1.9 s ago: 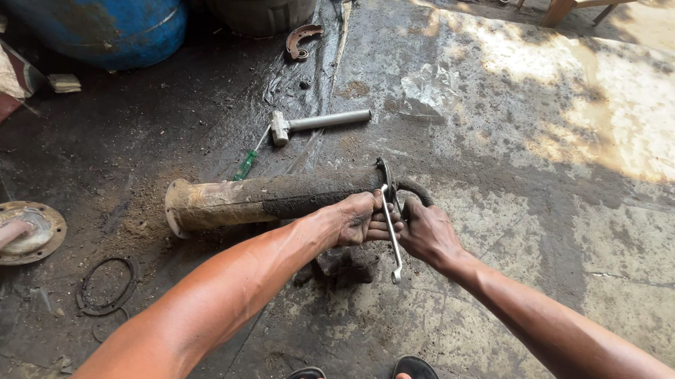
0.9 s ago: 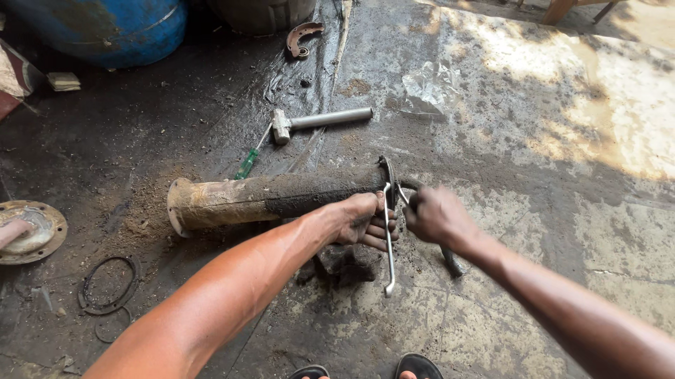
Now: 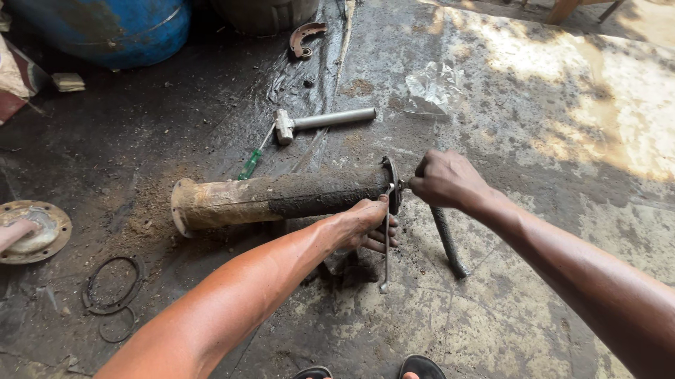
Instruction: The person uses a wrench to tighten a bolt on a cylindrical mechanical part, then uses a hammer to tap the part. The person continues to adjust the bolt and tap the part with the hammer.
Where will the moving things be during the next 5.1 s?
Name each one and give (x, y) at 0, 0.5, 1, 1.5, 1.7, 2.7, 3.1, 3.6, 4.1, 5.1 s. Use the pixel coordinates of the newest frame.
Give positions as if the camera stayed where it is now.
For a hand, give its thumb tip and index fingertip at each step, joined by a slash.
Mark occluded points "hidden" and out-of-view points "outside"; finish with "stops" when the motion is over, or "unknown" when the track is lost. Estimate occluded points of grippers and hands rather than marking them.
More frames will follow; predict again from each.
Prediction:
short open-end wrench: (409, 185) (411, 217) (414, 183) (408, 181) (407, 205) (409, 174) (411, 192) (419, 203) (407, 179) (413, 178)
left hand: (384, 191)/(394, 224) (383, 197)/(396, 220) (383, 194)/(393, 220) (385, 195)/(394, 223) (387, 203)/(394, 221) (381, 194)/(390, 221) (381, 204)/(393, 218) (379, 193)/(390, 221) (383, 193)/(393, 224) (391, 192)/(397, 225)
right hand: (419, 180)/(433, 196) (420, 224)/(425, 237) (418, 177)/(434, 188) (417, 168)/(428, 177) (410, 212)/(417, 224) (415, 161)/(424, 173) (418, 194)/(421, 202) (424, 202)/(424, 209) (419, 163)/(428, 173) (426, 164)/(437, 171)

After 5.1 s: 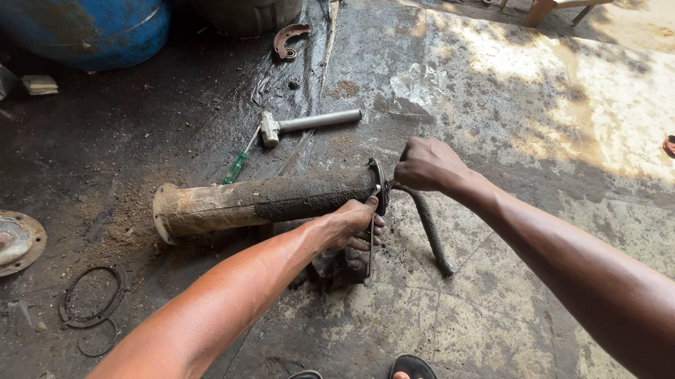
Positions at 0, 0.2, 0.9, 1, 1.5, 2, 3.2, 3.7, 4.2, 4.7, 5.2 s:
long silver ring wrench: (371, 236) (371, 239) (370, 234) (369, 233) (371, 233) (383, 239) (365, 236) (388, 235) (364, 240) stops
short open-end wrench: (395, 181) (395, 183) (394, 172) (393, 172) (391, 177) hidden (393, 175) (392, 206) (408, 200) (388, 185) (391, 175)
left hand: (374, 195)/(381, 228) (373, 196)/(379, 229) (372, 196)/(378, 226) (372, 196)/(378, 226) (373, 197)/(379, 226) (374, 190)/(384, 218) (375, 196)/(375, 220) (372, 189)/(381, 205) (373, 196)/(375, 225) stops
right hand: (408, 167)/(418, 174) (408, 171)/(419, 176) (397, 168)/(401, 171) (398, 164)/(399, 170) (402, 160)/(407, 165) (394, 179)/(411, 189) (401, 163)/(411, 170) (402, 216)/(401, 219) (410, 203)/(412, 204) (400, 174)/(412, 182) (399, 163)/(402, 172)

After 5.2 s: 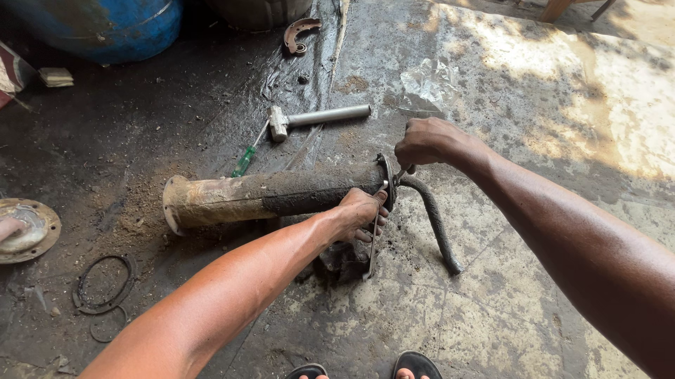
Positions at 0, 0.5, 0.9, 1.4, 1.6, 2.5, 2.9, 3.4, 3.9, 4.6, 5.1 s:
long silver ring wrench: (374, 232) (376, 231) (396, 237) (398, 231) (383, 239) (378, 230) (378, 230) (393, 227) (377, 235) (383, 239) (384, 240)
short open-end wrench: (403, 171) (400, 169) (407, 183) (415, 201) (420, 210) (410, 162) (406, 164) (413, 174) (421, 184) (415, 211) (411, 229)
left hand: (387, 191)/(385, 218) (387, 191)/(386, 218) (387, 187)/(396, 212) (384, 184)/(395, 207) (384, 189)/(389, 217) (388, 191)/(387, 218) (388, 190)/(388, 218) (385, 184)/(394, 204) (385, 191)/(387, 221) (383, 187)/(389, 216) (381, 187)/(391, 213)
right hand: (412, 159)/(414, 168) (405, 155)/(409, 161) (408, 169)/(419, 179) (407, 230)/(415, 235) (424, 203)/(426, 214) (420, 141)/(426, 160) (414, 142)/(425, 155) (392, 216)/(407, 231) (425, 182)/(437, 189) (409, 179)/(417, 196) (419, 235)/(427, 248)

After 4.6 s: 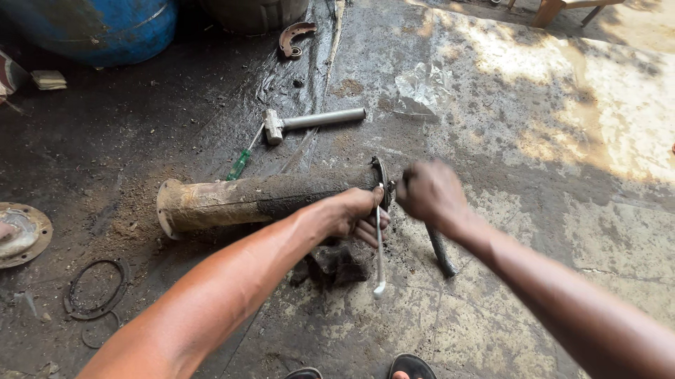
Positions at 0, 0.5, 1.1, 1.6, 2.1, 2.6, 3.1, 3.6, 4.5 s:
long silver ring wrench: (380, 239) (381, 239) (375, 233) (381, 224) (372, 232) (374, 236) (386, 238) (374, 232) (383, 227)
short open-end wrench: (411, 211) (408, 229) (404, 179) (409, 179) (415, 180) (403, 183) (403, 219) (399, 182) (401, 206)
left hand: (380, 187)/(386, 216) (378, 188)/(387, 213) (384, 190)/(387, 220) (376, 185)/(388, 200) (381, 186)/(385, 219) (377, 186)/(388, 219) (377, 186)/(391, 215) (377, 189)/(383, 220) (375, 183)/(389, 211)
right hand: (406, 179)/(414, 196) (416, 235)/(424, 247) (416, 169)/(427, 177) (390, 217)/(403, 235) (419, 176)/(427, 185) (410, 175)/(421, 189) (410, 230)/(417, 240) (407, 176)/(424, 186) (410, 212)/(418, 231)

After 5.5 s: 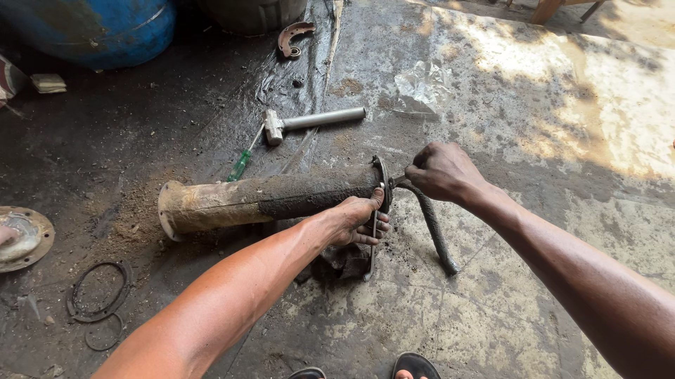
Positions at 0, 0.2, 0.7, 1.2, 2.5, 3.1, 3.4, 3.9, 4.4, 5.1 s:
short open-end wrench: (405, 179) (404, 181) (409, 205) (429, 185) (399, 179) (417, 198) (418, 183) (408, 179) (402, 172) (403, 183)
right hand: (415, 169)/(421, 184) (411, 172)/(422, 187) (417, 205)/(427, 225) (430, 194)/(431, 205) (410, 166)/(420, 180) (422, 208)/(424, 219) (424, 179)/(425, 191) (417, 173)/(429, 185) (409, 162)/(417, 172) (411, 184)/(423, 190)

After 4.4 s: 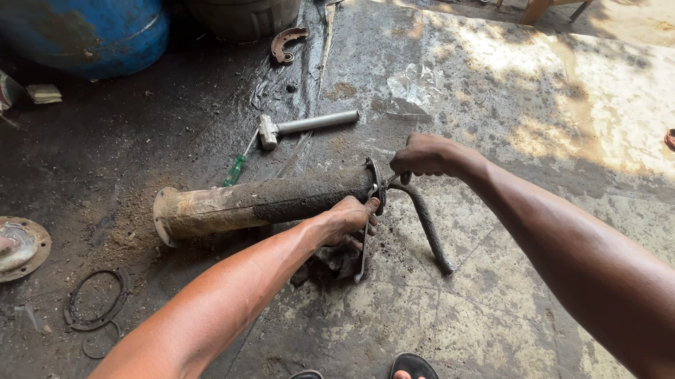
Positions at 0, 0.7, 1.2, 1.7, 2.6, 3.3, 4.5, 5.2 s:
long silver ring wrench: (365, 234) (379, 240) (372, 245) (372, 242) (371, 244) (368, 244) (349, 251) (350, 251)
short open-end wrench: (394, 177) (395, 188) (425, 195) (404, 188) (406, 197) (405, 192) (422, 182) (410, 184)
left hand: (378, 199)/(376, 225) (377, 191)/(384, 222) (375, 197)/(381, 226) (376, 197)/(380, 227) (376, 199)/(377, 229) (371, 200)/(375, 229) (365, 211)/(364, 232) (370, 208)/(373, 197)
right hand: (401, 167)/(409, 177) (403, 189)/(416, 195) (423, 210)/(420, 211) (387, 185)/(381, 192) (389, 187)/(383, 194) (388, 184)/(383, 190) (403, 182)/(397, 184) (387, 192)/(386, 191)

